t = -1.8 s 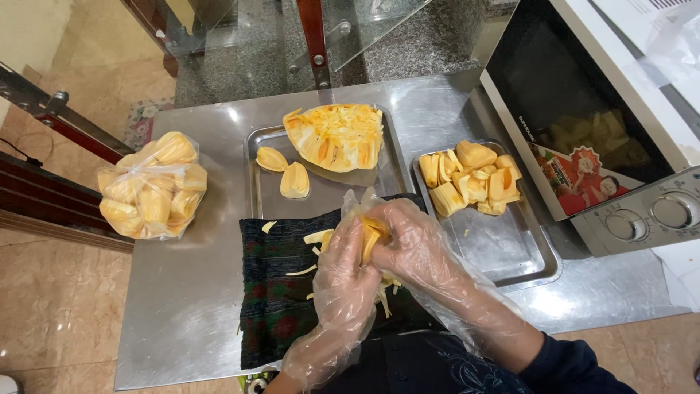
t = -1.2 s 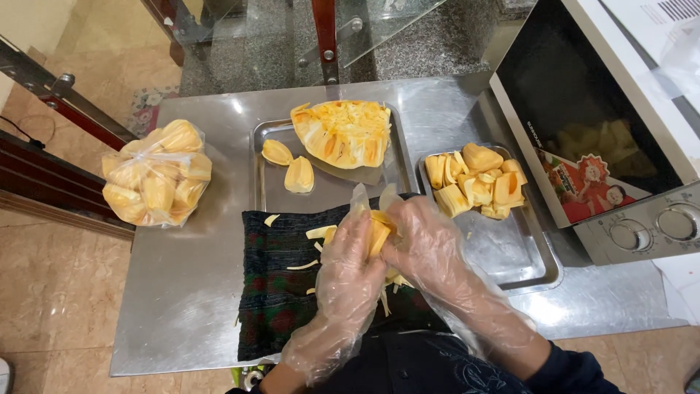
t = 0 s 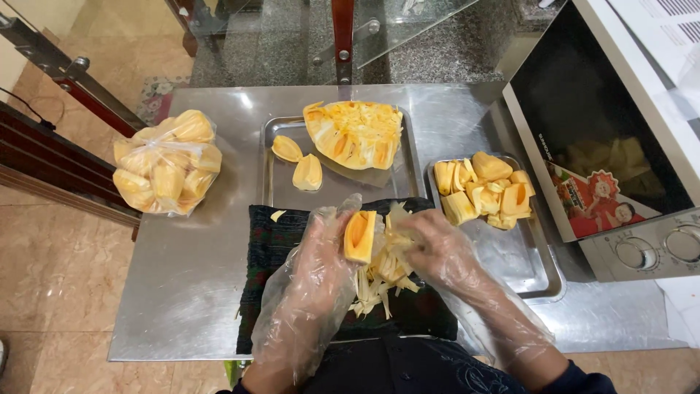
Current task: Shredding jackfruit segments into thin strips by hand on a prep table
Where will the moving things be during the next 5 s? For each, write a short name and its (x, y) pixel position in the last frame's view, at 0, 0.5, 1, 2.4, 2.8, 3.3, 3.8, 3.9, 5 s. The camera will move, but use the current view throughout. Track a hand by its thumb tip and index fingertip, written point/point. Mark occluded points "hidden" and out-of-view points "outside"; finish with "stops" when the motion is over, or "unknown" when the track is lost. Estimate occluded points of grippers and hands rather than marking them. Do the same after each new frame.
yellow jackfruit pod, squarish: (360, 236) (353, 222) (403, 237) (462, 182) stops
yellow jackfruit pod, tapered: hidden hidden (342, 245) (342, 245) (342, 245) (342, 245) (342, 245) (342, 245) (374, 207)
left hand: (329, 213)/(355, 210) (297, 220)/(334, 203) (353, 219)/(372, 198) (303, 225)/(268, 192) (285, 247)/(238, 218) (283, 257)/(224, 234) (277, 248)/(222, 233) (278, 249)/(225, 233) (302, 240)/(286, 217)
right hand: (411, 257)/(399, 224) (388, 249)/(391, 230) (410, 260)/(413, 237) (497, 189)/(504, 181) (419, 263)/(418, 235) (407, 251)/(404, 239) (406, 230)/(405, 229) (394, 238)/(363, 213) (383, 214)/(368, 213)

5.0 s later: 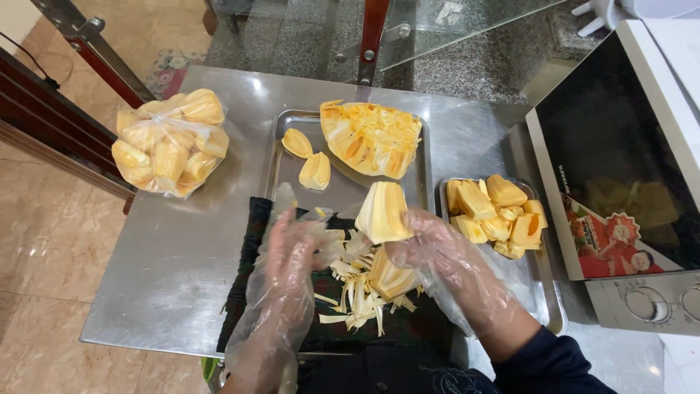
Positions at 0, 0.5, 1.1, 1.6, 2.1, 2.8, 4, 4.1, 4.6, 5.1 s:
yellow jackfruit pod, tapered: (384, 212) (340, 244) (352, 232) (388, 232) (385, 225) (396, 226) (390, 223) (391, 224) stops
left hand: (305, 237)/(290, 210) (326, 222)/(349, 220) (339, 206)/(357, 198) (367, 219)/(372, 205) (372, 237)/(360, 204) (392, 246)/(382, 207) (393, 247)/(368, 210) (382, 248)/(365, 212) (389, 255)/(369, 214) (389, 253)/(372, 212)
right hand: (393, 222)/(376, 218) (389, 227)/(380, 208) (412, 246)/(412, 217) (412, 233)/(409, 214) (432, 240)/(428, 233) (412, 255)/(421, 251) (401, 247)/(412, 247) (397, 247)/(416, 250) (415, 245)/(408, 246) (406, 249)/(414, 250)

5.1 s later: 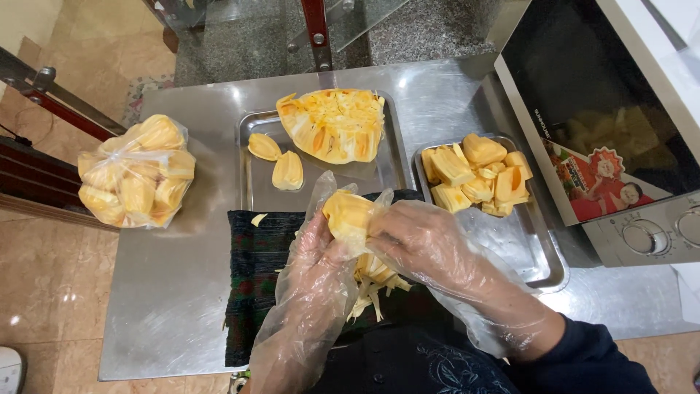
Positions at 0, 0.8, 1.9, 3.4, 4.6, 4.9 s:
yellow jackfruit pod, tapered: (349, 218) (351, 221) (345, 221) (337, 214) (321, 220) (320, 222)
left hand: (349, 244)/(331, 204) (325, 235)/(332, 211) (351, 234)/(338, 204) (342, 231)/(320, 203) (337, 233)/(289, 200) (339, 240)/(292, 203)
right hand: (366, 236)/(374, 235) (403, 265)/(408, 268) (379, 237)/(374, 242) (353, 226)/(368, 237) (382, 225)/(374, 195) (376, 228)/(374, 225)

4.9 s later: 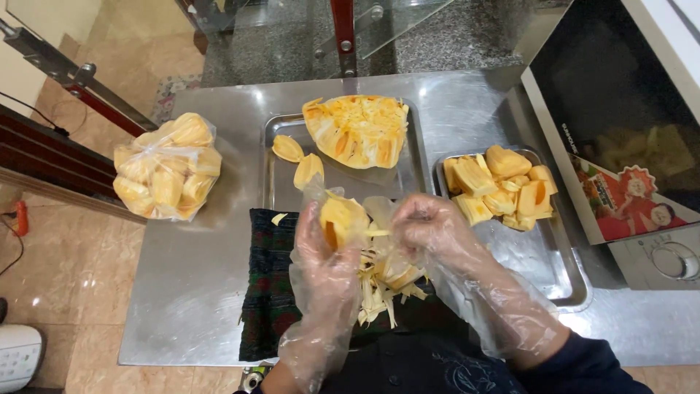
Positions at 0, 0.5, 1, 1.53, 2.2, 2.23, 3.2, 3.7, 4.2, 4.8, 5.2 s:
yellow jackfruit pod, tapered: (343, 223) (353, 219) (357, 218) (337, 219) (351, 221) (351, 221) (363, 223) (376, 227) (383, 227) (392, 224) (382, 222)
thin yellow jackfruit strip: (377, 233) (394, 237) (413, 235) (479, 190) hidden hidden (487, 170) stops
left hand: (360, 242)/(317, 203) (347, 234)/(319, 202) (344, 227)/(324, 199) (325, 223)/(302, 196) (338, 226)/(323, 200) (338, 226)/(324, 200) (346, 228)/(336, 202) (352, 229)/(347, 202) (353, 213)/(363, 193) (355, 211)/(370, 187) (365, 222)/(367, 191)
right hand: (398, 232)/(396, 230) (428, 240)/(433, 240) (451, 247)/(462, 238) (484, 186)/(484, 174) (493, 209)/(509, 142) (496, 209)/(508, 141) (507, 192)/(529, 154) (393, 238)/(401, 212) (416, 231)/(414, 236) (413, 257)/(416, 233) (414, 249)/(414, 233)

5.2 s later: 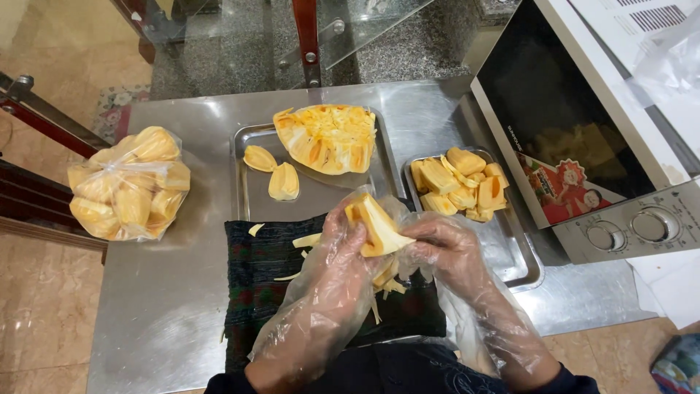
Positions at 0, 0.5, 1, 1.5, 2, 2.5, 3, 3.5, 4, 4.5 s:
yellow jackfruit pod, tapered: (374, 225) (350, 220) (339, 220) (341, 218) (337, 215) (336, 214) (338, 216) (338, 220) (341, 221) (346, 223)
left hand: (361, 226)/(357, 198) (351, 217)/(332, 196) (339, 221)/(321, 202) (340, 217)/(323, 201) (335, 212)/(320, 198) (328, 209)/(325, 197) (320, 212)/(330, 200) (329, 220)/(325, 205) (330, 220)/(327, 205) (333, 221)/(333, 202)
right hand: (406, 248)/(405, 233) (374, 246)/(378, 233) (365, 236)/(367, 236) (365, 233)/(367, 235) (376, 223)/(370, 222) (364, 240)/(369, 235) (367, 227)/(385, 219) (364, 237)/(366, 220) (363, 233)/(366, 217) (374, 234)/(365, 222)

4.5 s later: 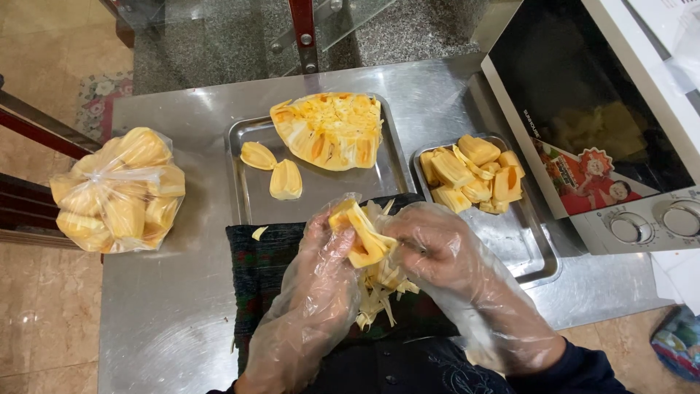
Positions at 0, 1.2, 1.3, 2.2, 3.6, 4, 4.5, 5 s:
yellow jackfruit pod, tapered: (361, 233) (357, 231) (355, 232) (327, 235) (344, 244) (338, 243) (305, 237) (323, 236)
left hand: (347, 231)/(344, 207) (342, 235)/(337, 201) (339, 236)/(337, 201) (303, 221)/(314, 200) (334, 250)/(334, 212) (324, 247)/(324, 215) (286, 230)/(293, 199) (297, 238)/(304, 203)
right hand: (394, 246)/(383, 232) (400, 241)/(402, 232) (400, 245)/(404, 234) (396, 251)/(394, 234) (379, 244)/(371, 250) (365, 242)/(367, 247) (378, 256)/(395, 248) (358, 266)/(355, 220)

